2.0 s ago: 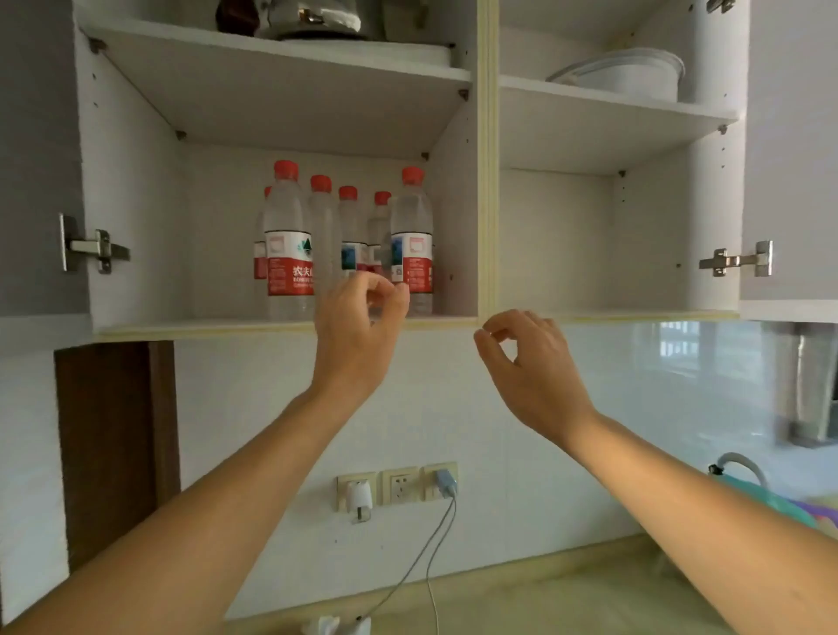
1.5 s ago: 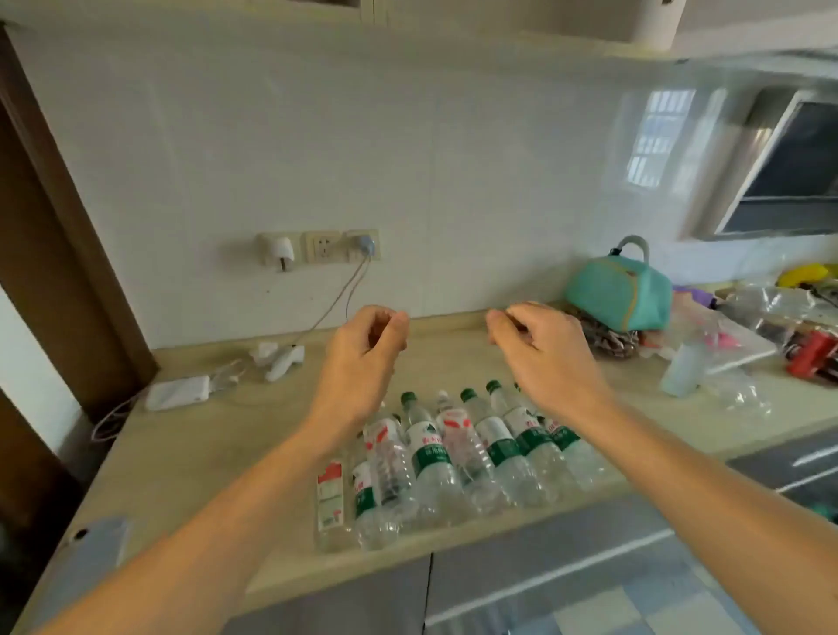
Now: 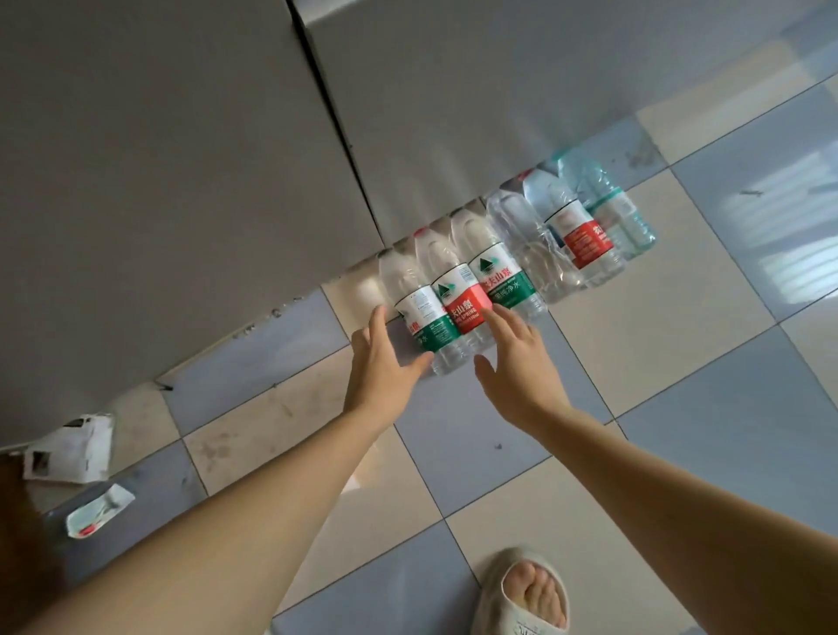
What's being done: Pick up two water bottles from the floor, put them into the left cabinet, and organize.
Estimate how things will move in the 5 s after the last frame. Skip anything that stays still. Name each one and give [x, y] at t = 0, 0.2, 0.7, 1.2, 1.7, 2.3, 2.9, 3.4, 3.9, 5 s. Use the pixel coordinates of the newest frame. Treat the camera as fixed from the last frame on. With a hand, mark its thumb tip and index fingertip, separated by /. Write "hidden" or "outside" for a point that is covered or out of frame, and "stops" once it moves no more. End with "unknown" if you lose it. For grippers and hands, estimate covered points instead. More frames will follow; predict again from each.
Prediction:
green-capped water bottle with green label: [419, 310] [419, 308] [395, 325] [378, 343] [388, 401] [388, 376] [390, 327] [388, 324] [373, 327] hidden
red-capped water bottle with landscape picture label: [454, 288] [453, 284] [432, 304] [420, 331] [434, 403] [444, 380] [459, 327] [461, 328] [464, 340] hidden
left hand: [432, 350]/[381, 300] [443, 345]/[409, 283] [408, 365]/[382, 309] [400, 357]/[353, 309] [411, 386]/[383, 346] [408, 373]/[380, 328] [416, 344]/[377, 311] [414, 351]/[384, 314] [403, 358]/[379, 353] unknown
right hand: [478, 354]/[484, 300] [478, 364]/[477, 309] [470, 359]/[466, 322] [413, 376]/[433, 356] [429, 383]/[460, 361] [426, 366]/[456, 333] [435, 346]/[467, 304] [436, 360]/[476, 307] [430, 368]/[458, 320] unknown

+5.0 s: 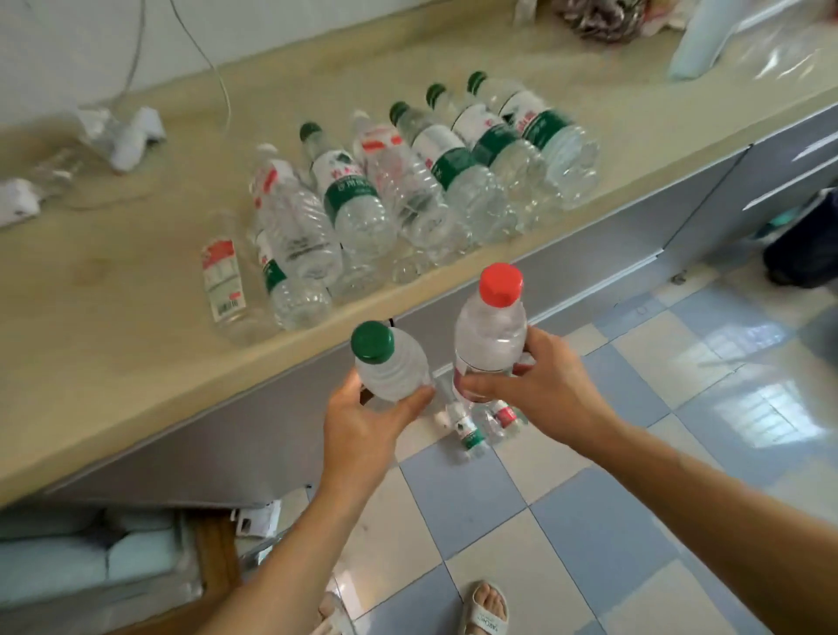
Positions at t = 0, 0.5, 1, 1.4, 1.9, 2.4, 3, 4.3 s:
green-capped water bottle with green label: [390, 363] outside hidden hidden hidden hidden hidden hidden
red-capped water bottle with landscape picture label: [490, 334] outside hidden hidden hidden hidden hidden hidden
left hand: [434, 388]/[408, 358] outside unknown
right hand: [461, 381]/[475, 342] outside unknown

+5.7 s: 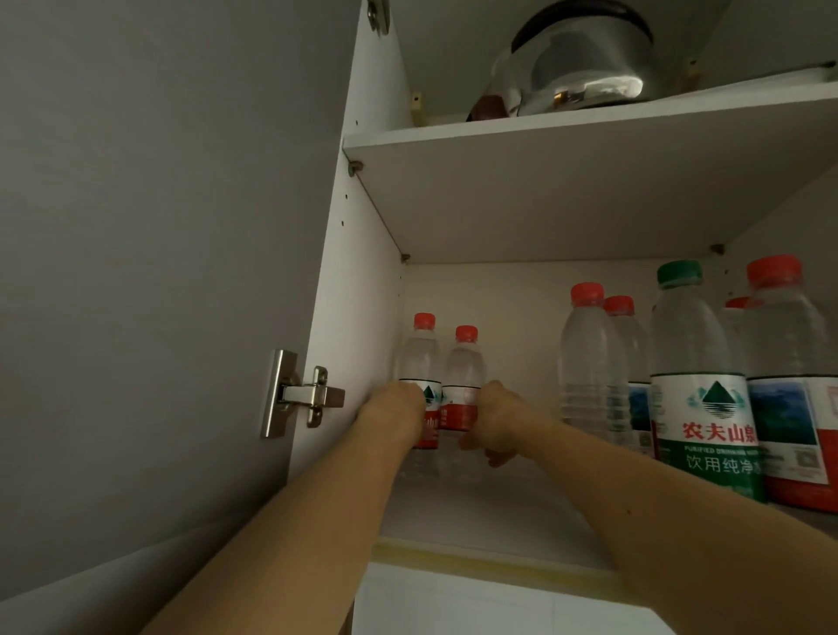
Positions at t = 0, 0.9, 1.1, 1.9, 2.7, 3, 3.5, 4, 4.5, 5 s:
green-capped water bottle with green label: [700, 399] [700, 399] [700, 399] [700, 399] [700, 399] [700, 399] [686, 401] [631, 400] [565, 399] [557, 399]
red-capped clear bottle without label: [593, 386] [593, 386] [593, 386] [593, 386] [593, 386] [593, 386] [584, 397] [551, 393] [504, 392] [501, 394]
left hand: [423, 428]/[408, 412] [408, 422]/[424, 345] [399, 414]/[414, 346] [408, 416]/[423, 339] [577, 351]/[519, 307] [642, 418]/[548, 352] [618, 455]/[600, 393] [594, 454]/[561, 385] [534, 454]/[504, 394] [521, 449]/[511, 420]
right hand: [458, 443]/[476, 412] [467, 435]/[457, 388] [466, 433]/[454, 404] [482, 466]/[445, 388] [651, 411]/[643, 338] [665, 448]/[656, 355] [648, 481]/[650, 362] [625, 482]/[655, 393] [556, 474]/[591, 378] [538, 470]/[598, 364]

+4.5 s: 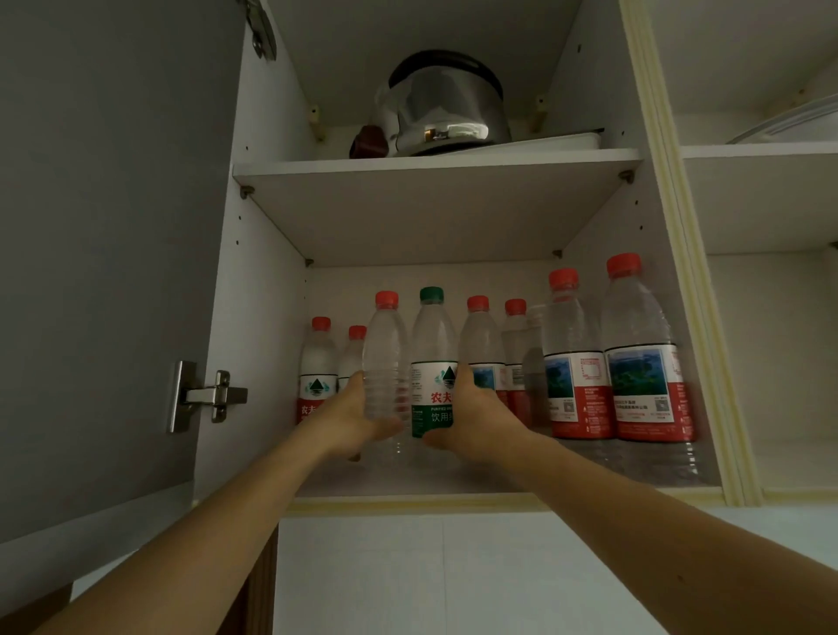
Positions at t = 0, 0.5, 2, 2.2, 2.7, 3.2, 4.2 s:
red-capped water bottle with blue picture label: [483, 369] [483, 369] [458, 374] [458, 375] [457, 376] [459, 378] [465, 377]
left hand: [408, 424]/[389, 380] [402, 422]/[398, 400] [403, 425]/[390, 332] [405, 424]/[389, 334] [425, 402]/[441, 338] [436, 415]/[433, 331] [436, 403]/[426, 333]
right hand: [423, 437]/[454, 362] [414, 436]/[459, 351] [416, 431]/[456, 354] [422, 430]/[456, 353] [425, 431]/[457, 358] [464, 403]/[451, 333] [464, 393]/[455, 332]

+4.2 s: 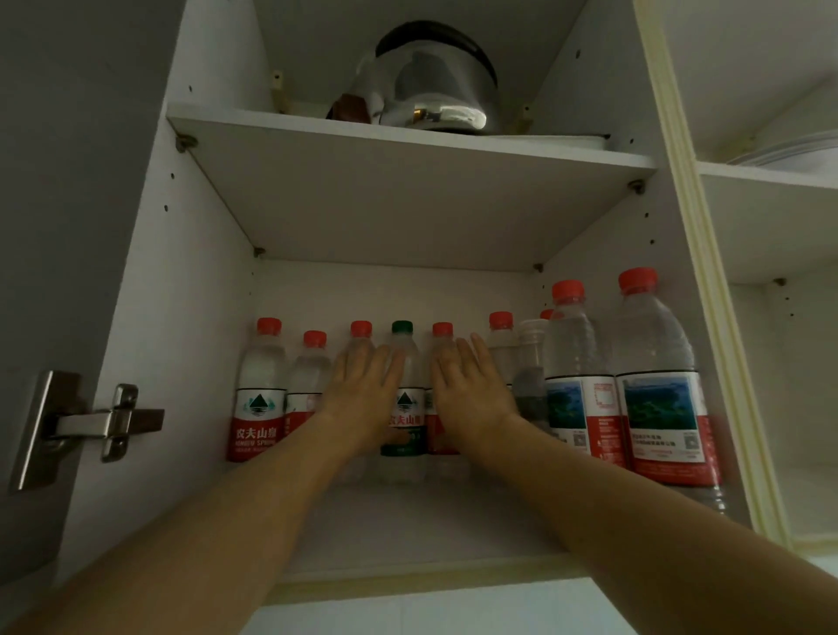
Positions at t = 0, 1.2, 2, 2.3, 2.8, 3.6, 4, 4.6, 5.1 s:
red-capped water bottle with red landscape label: [581, 393] [574, 401] [544, 402] [472, 403] [305, 402] [264, 401] [259, 407] stops
green-capped water bottle with green label: [403, 399] [425, 397] [425, 397] [425, 397] [425, 397] [425, 397] [425, 397] [425, 397] hidden
red-capped water bottle with landscape picture label: [661, 395] [657, 395] [598, 398] [558, 401] [402, 400] [337, 404] stops
white-capped clear bottle: [532, 389] [532, 389] [532, 389] [532, 389] [532, 389] [532, 389] [532, 389] [526, 407] [418, 407]
left hand: [407, 426]/[398, 344] [612, 403]/[581, 380] [595, 417]/[559, 392] [525, 416]/[474, 389] [345, 433]/[282, 390] [314, 441]/[265, 365] [535, 403]/[488, 334] [565, 398]/[541, 369] [455, 404]/[420, 346]
right hand: [441, 416]/[433, 344] [648, 453]/[667, 358] [593, 433]/[620, 388] [547, 460]/[556, 407] [387, 480]/[388, 427] [385, 413]/[388, 378] [573, 375]/[581, 340] [565, 405]/[559, 384] [543, 429]/[565, 383]

